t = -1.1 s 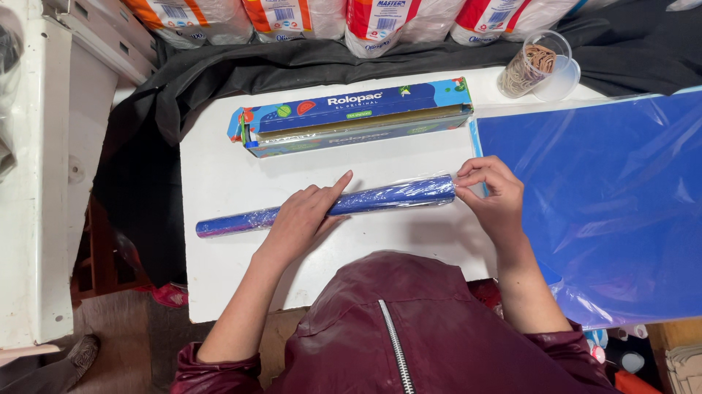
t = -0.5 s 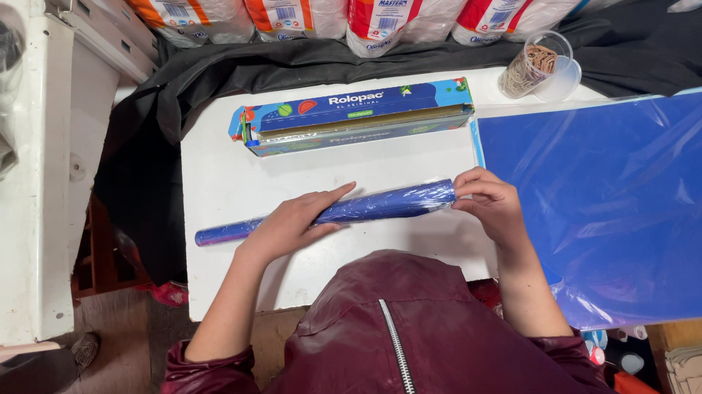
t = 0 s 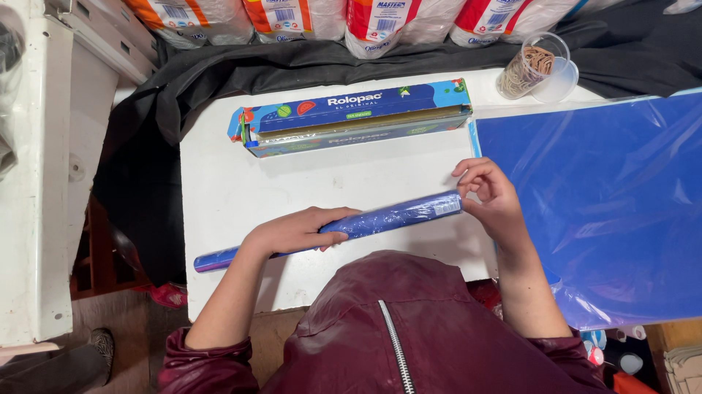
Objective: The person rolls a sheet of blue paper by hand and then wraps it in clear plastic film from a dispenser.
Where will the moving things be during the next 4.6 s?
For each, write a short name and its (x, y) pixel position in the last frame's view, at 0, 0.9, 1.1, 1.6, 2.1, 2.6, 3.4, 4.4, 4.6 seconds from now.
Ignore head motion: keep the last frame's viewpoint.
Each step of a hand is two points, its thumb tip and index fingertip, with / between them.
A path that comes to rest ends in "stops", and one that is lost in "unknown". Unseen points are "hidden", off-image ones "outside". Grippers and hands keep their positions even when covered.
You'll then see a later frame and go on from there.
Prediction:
blue paper roll wrapped in clear film: (329, 232) (327, 227) (327, 229) (356, 214) (396, 205) (347, 211) (334, 215) (343, 205) (341, 201)
left hand: (345, 235)/(367, 220) (368, 230)/(366, 219) (368, 237)/(369, 222) (370, 231)/(376, 203) (326, 224)/(332, 210) (356, 218)/(354, 206) (368, 217)/(363, 200) (370, 213)/(380, 176) (366, 201)/(380, 160)
right hand: (454, 198)/(464, 181) (392, 235)/(399, 175) (399, 222)/(402, 193) (408, 208)/(402, 191) (444, 208)/(443, 186) (418, 200)/(416, 182) (452, 160)/(425, 136) (467, 151)/(461, 161) (458, 154)/(473, 137)

